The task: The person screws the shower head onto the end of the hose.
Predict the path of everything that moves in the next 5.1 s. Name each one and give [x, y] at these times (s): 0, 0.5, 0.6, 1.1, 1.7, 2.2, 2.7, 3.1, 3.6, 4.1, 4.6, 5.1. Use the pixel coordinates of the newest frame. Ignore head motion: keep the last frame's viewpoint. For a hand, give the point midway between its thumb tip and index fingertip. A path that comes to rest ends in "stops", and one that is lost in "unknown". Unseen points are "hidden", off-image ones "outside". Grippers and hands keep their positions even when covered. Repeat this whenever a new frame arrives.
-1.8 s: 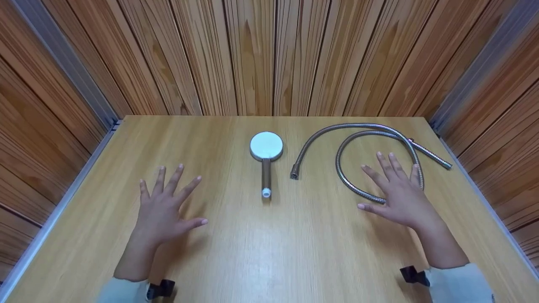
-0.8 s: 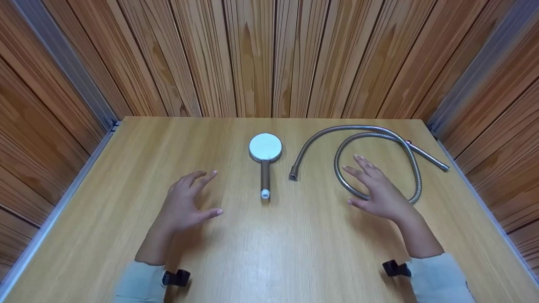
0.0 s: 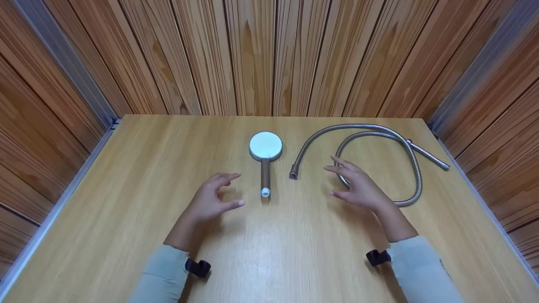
chrome handheld shower head: [265, 157] [265, 157] [265, 157] [265, 157] [265, 157] [265, 158] [258, 149] [240, 146] [230, 136] [216, 131] [213, 136] [210, 133]
left hand: [246, 188] [252, 182] [252, 180] [257, 173] [269, 175] [268, 176] [265, 172] [255, 167] [242, 158] [232, 151] [230, 152] [230, 148]
right hand: [332, 181] [322, 176] [320, 174] [310, 168] [304, 164] [303, 166] [302, 176] [298, 179] [297, 179] [291, 182] [288, 182] [278, 189]

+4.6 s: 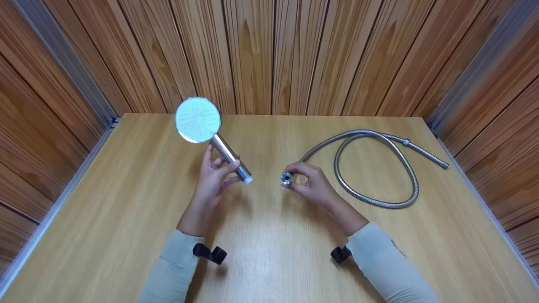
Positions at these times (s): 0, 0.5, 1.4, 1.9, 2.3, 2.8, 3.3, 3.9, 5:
left hand: [228, 151] [229, 146] [238, 145] stops
right hand: [286, 180] [277, 188] [265, 182] [266, 181] [265, 180] [268, 180] stops

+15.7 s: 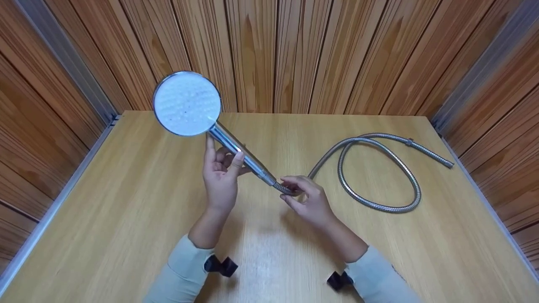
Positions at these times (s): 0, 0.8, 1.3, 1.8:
chrome handheld shower head: [209, 125] [213, 123] [213, 125] [221, 136]
left hand: [229, 141] [228, 141] [225, 143] [233, 157]
right hand: [285, 189] [295, 206] [296, 204] [298, 201]

